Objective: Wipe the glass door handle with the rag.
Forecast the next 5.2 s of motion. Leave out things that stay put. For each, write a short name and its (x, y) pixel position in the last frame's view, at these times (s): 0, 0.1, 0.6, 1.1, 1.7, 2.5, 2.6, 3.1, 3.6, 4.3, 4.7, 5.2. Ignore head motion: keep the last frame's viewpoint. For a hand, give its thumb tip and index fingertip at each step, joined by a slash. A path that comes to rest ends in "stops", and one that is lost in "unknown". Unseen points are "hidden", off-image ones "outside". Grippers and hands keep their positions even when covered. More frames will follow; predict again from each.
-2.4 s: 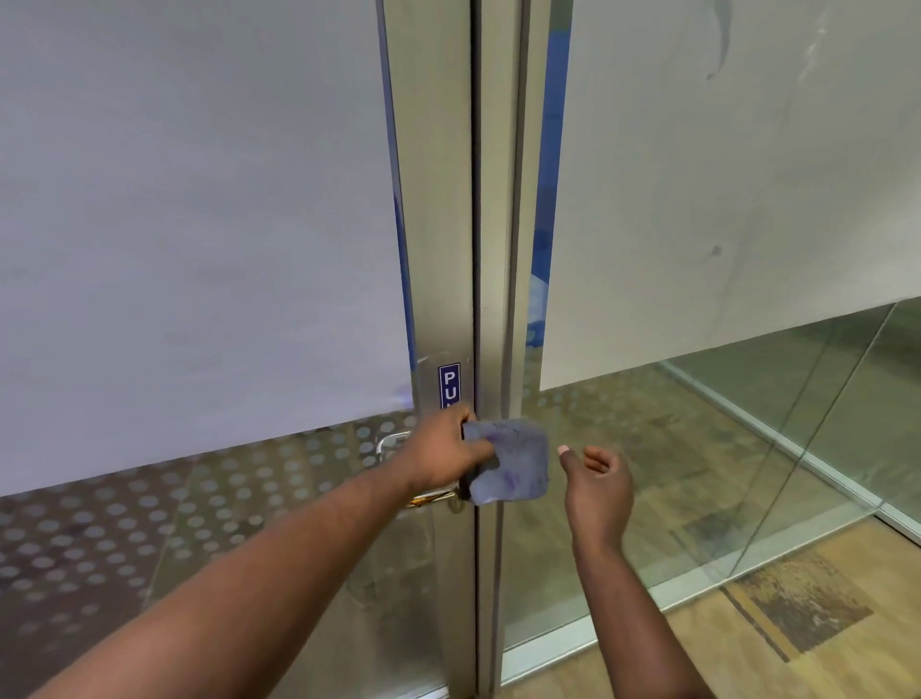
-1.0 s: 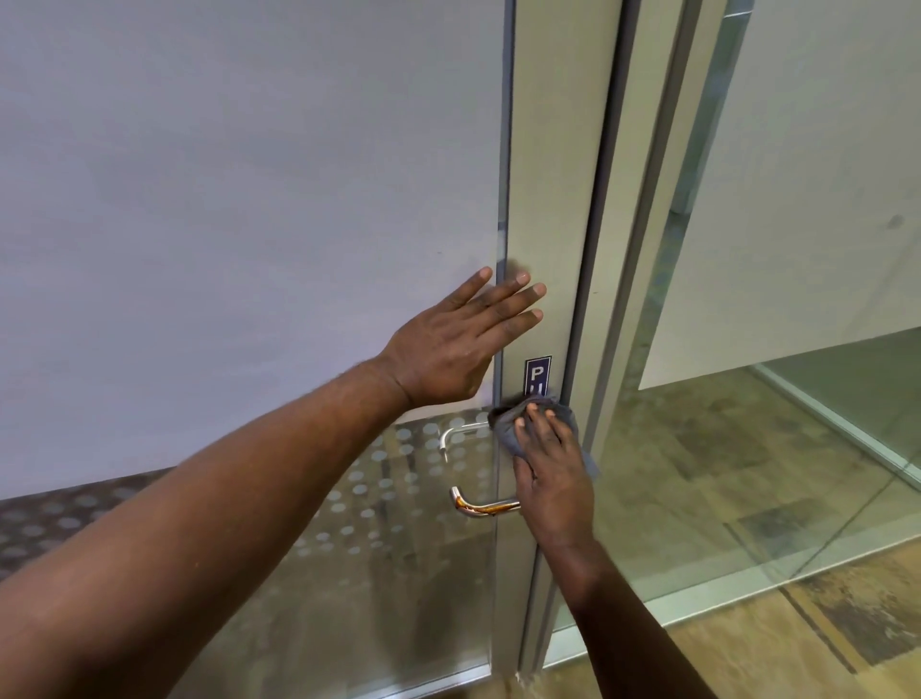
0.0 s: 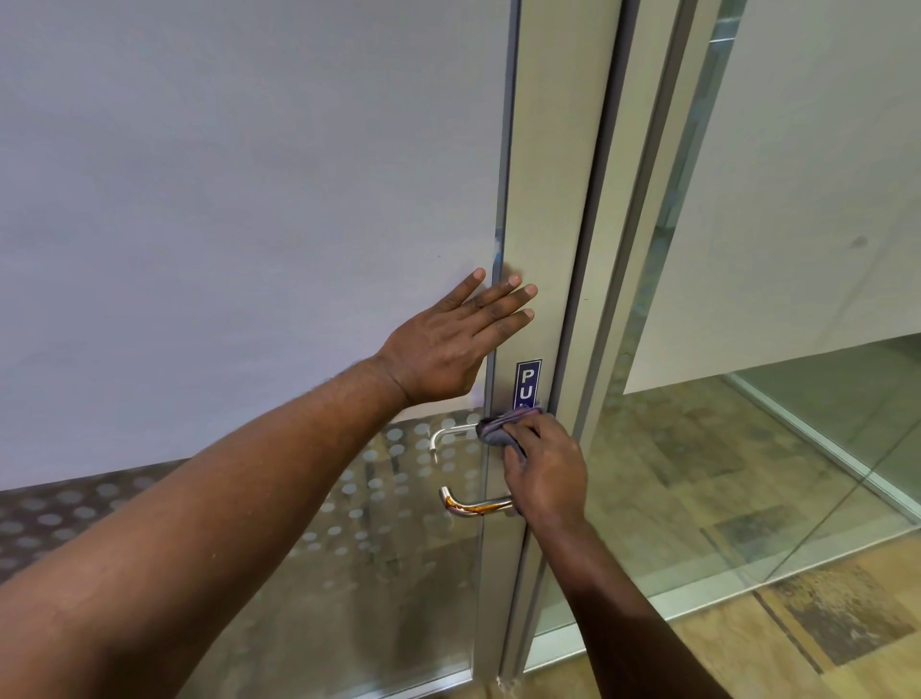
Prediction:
gray and pink rag: (511, 431) (510, 431) (525, 449) (529, 427) (519, 461) (554, 469) (575, 452) (584, 408) (587, 435) (518, 474) (511, 467) (538, 361)
left hand: (474, 329)/(526, 298) (474, 329)/(526, 297) (474, 329)/(525, 299) (473, 325)/(523, 296) (473, 328)/(524, 297) (499, 368)/(546, 333) (535, 394)/(567, 348) (589, 392)/(579, 371) (575, 442)/(589, 399) (483, 329)/(510, 319) (482, 329)/(510, 317) (478, 326)/(514, 310)
right hand: (507, 453)/(505, 428) (510, 452)/(506, 426) (516, 460)/(523, 437) (529, 424)/(540, 404) (512, 465)/(516, 442) (565, 435)/(555, 434) (593, 426)/(579, 418) (663, 391)/(647, 417) (597, 436)/(594, 424) (525, 455)/(527, 456) (515, 450)/(525, 437) (523, 372)/(532, 351)

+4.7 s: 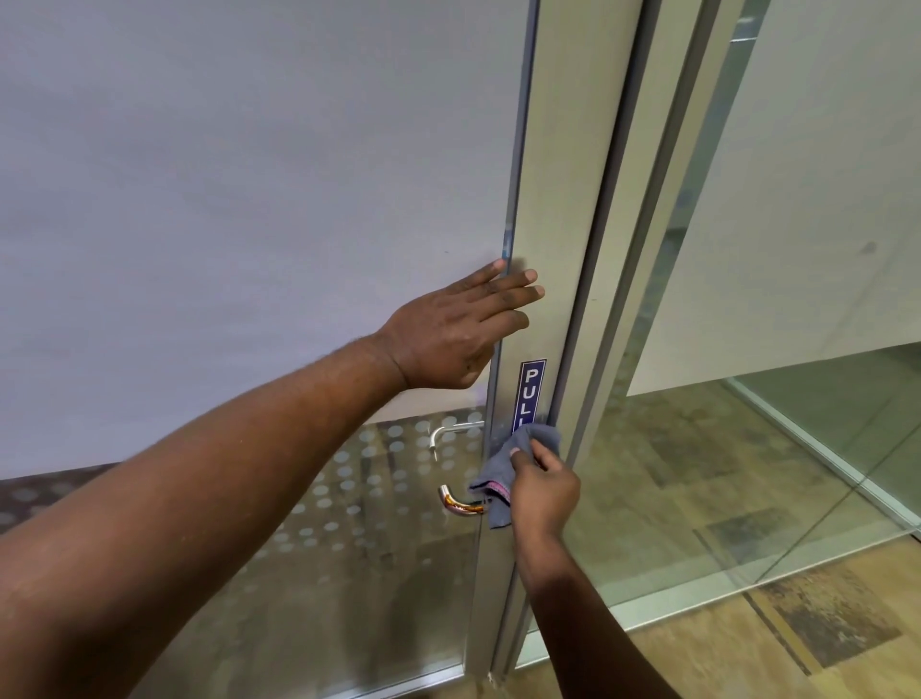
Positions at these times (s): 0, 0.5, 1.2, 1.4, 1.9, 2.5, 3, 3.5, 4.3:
gray and pink rag: (512, 467) (544, 361) (519, 439) (513, 447) (530, 439) (547, 347) (530, 429) (530, 442) (580, 602)
left hand: (488, 327)/(517, 317) (485, 324)/(522, 309) (491, 323)/(517, 313) (492, 324)/(520, 312) (489, 321)/(519, 311) (483, 323)/(525, 304) (486, 322)/(517, 314) (456, 454)/(499, 423) (546, 578)/(523, 532)
right hand: (516, 450)/(527, 438) (528, 373)/(537, 351) (514, 475)/(500, 459) (501, 484)/(489, 467) (518, 477)/(520, 460) (534, 367)/(533, 362) (516, 454)/(513, 438) (516, 477)/(518, 453) (591, 578)/(580, 561)

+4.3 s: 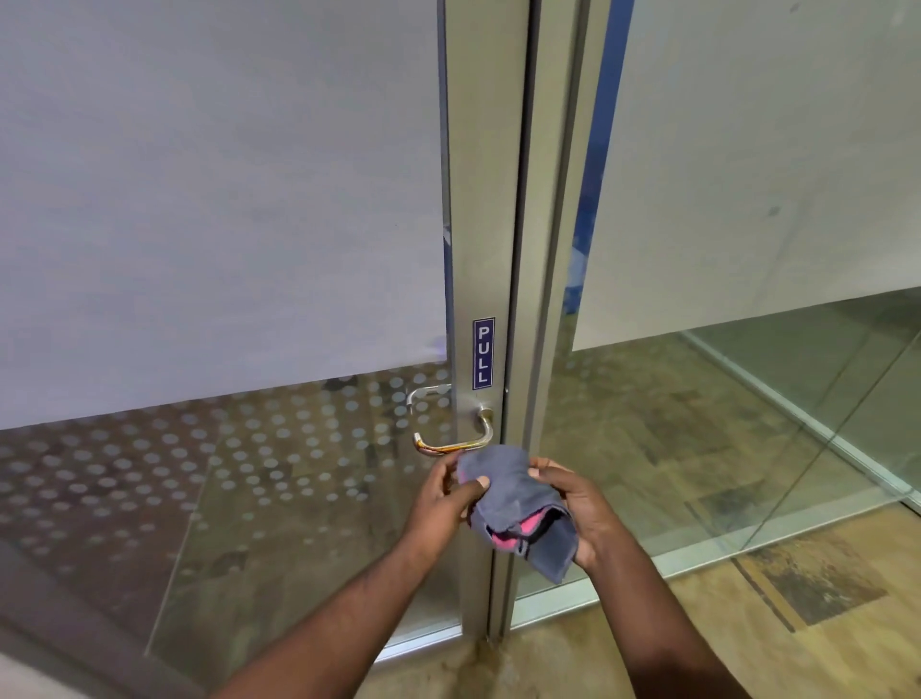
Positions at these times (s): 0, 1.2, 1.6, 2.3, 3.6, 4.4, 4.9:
gray and pink rag: (515, 506) (494, 507) (499, 497) (494, 498) (473, 451) (492, 467) (506, 424)
left hand: (487, 487)/(474, 458) (457, 458)/(474, 468) (516, 504)/(510, 467) (478, 479)/(485, 467) (442, 421)/(430, 392) (479, 456)/(465, 447) (510, 457)/(506, 430)
right hand: (522, 484)/(515, 473) (497, 469)/(491, 474) (489, 461)/(488, 465) (511, 442)/(510, 447) (492, 429)/(522, 408) (505, 445)/(503, 428) (498, 424)/(496, 418)

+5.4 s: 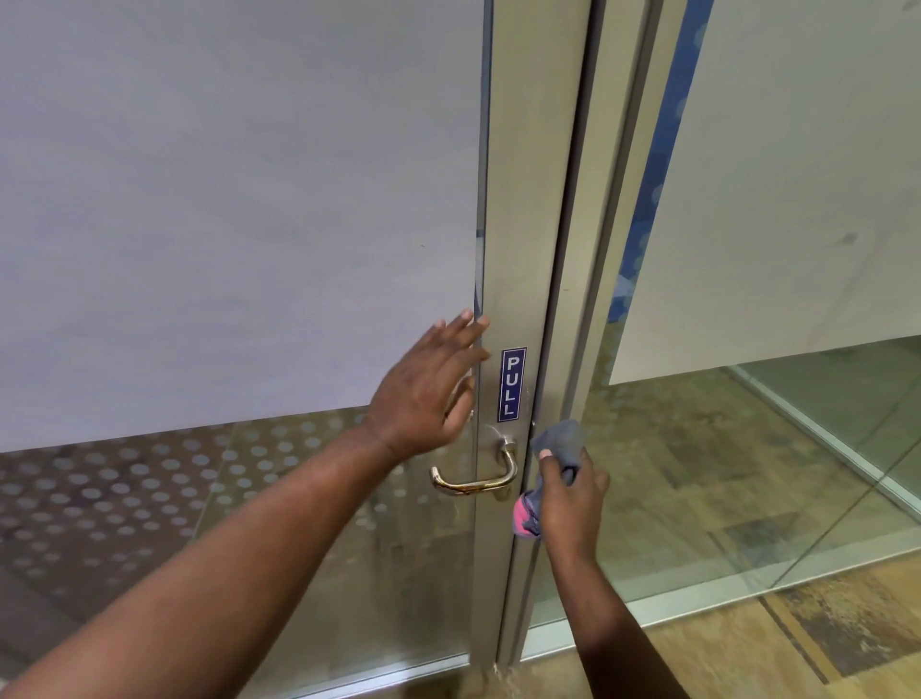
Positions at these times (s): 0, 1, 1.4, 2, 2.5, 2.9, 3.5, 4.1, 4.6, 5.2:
gray and pink rag: (551, 468) (482, 450) (511, 439) (486, 462) (493, 475) (470, 485) (429, 480) (456, 492) (459, 492) (432, 474)
left hand: (465, 383)/(483, 353) (440, 345)/(467, 311) (438, 342)/(467, 312) (440, 346)/(467, 313) (439, 346)/(468, 312) (440, 348)/(468, 312) (438, 348)/(468, 315) stops
right hand: (548, 455)/(567, 449) (480, 470)/(486, 443) (509, 448)/(515, 432) (490, 482)/(485, 451) (509, 503)/(490, 456) (475, 510)/(467, 462) (420, 482)/(439, 461) (465, 511)/(460, 470) (460, 499)/(459, 465) (423, 458)/(445, 458)

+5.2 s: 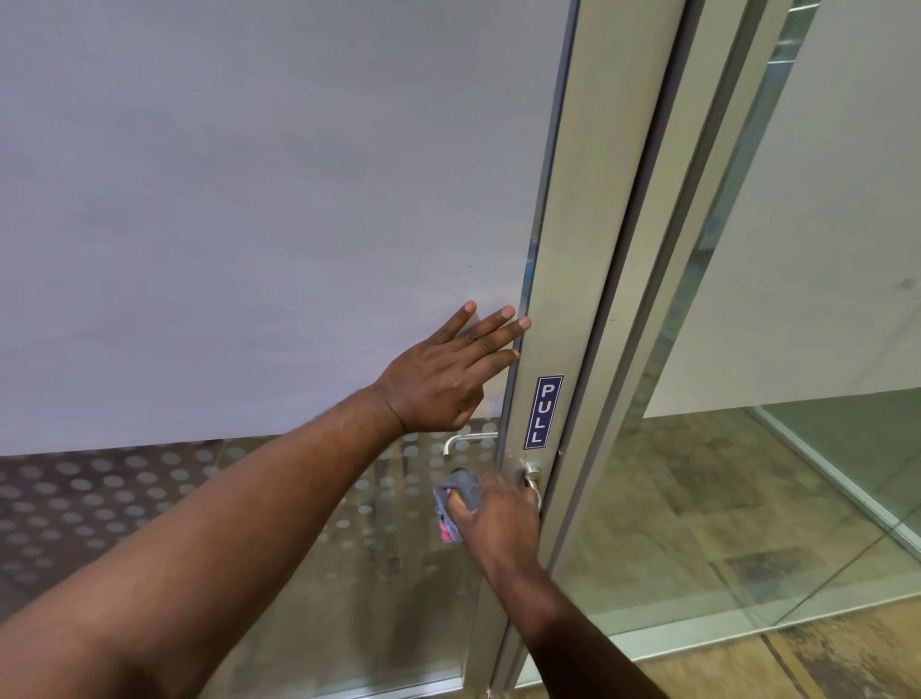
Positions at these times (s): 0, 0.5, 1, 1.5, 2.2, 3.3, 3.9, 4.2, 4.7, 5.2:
gray and pink rag: (455, 503) (519, 489) (558, 479) (572, 488) (603, 528) (615, 578) (583, 492) (606, 516) (607, 549) (603, 536)
left hand: (472, 376)/(507, 347) (441, 445)/(476, 414) (561, 481)/(545, 444) (557, 430)/(544, 472) (552, 448)/(547, 482) (595, 414)/(609, 434) (508, 347)/(495, 382) (489, 375)/(462, 392) (443, 438)/(444, 444) (465, 484)/(450, 450)
right hand: (448, 486)/(468, 484) (517, 478)/(535, 491) (583, 443)/(547, 451) (612, 473)/(588, 460) (661, 464)/(671, 493) (647, 462)/(636, 450) (725, 499)/(730, 497) (763, 450)/(757, 445) (756, 468)/(734, 472) (768, 480)/(773, 457)

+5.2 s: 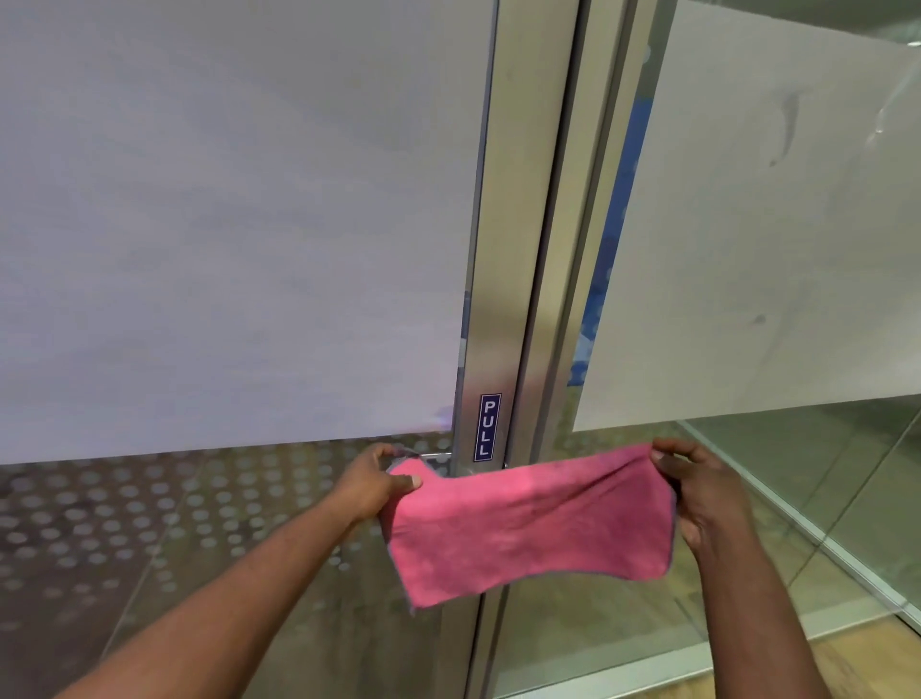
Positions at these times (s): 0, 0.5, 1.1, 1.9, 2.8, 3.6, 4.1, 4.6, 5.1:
gray and pink rag: (530, 522) (541, 508) (530, 489) (537, 509) (517, 452) (560, 440) (481, 503) (470, 511) (472, 529)
left hand: (417, 485)/(406, 459) (415, 441)/(420, 442) (395, 446)/(411, 456) (441, 435)/(454, 451) (528, 436)/(527, 427) (422, 392)/(438, 351) (403, 375)/(423, 339) stops
right hand: (653, 468)/(654, 448) (666, 451)/(666, 433) (667, 471)/(652, 450) (604, 425)/(596, 446) (554, 424)/(519, 451) (567, 458)/(570, 428) (474, 497)/(475, 486) (461, 495)/(481, 492) (481, 505)/(483, 503)

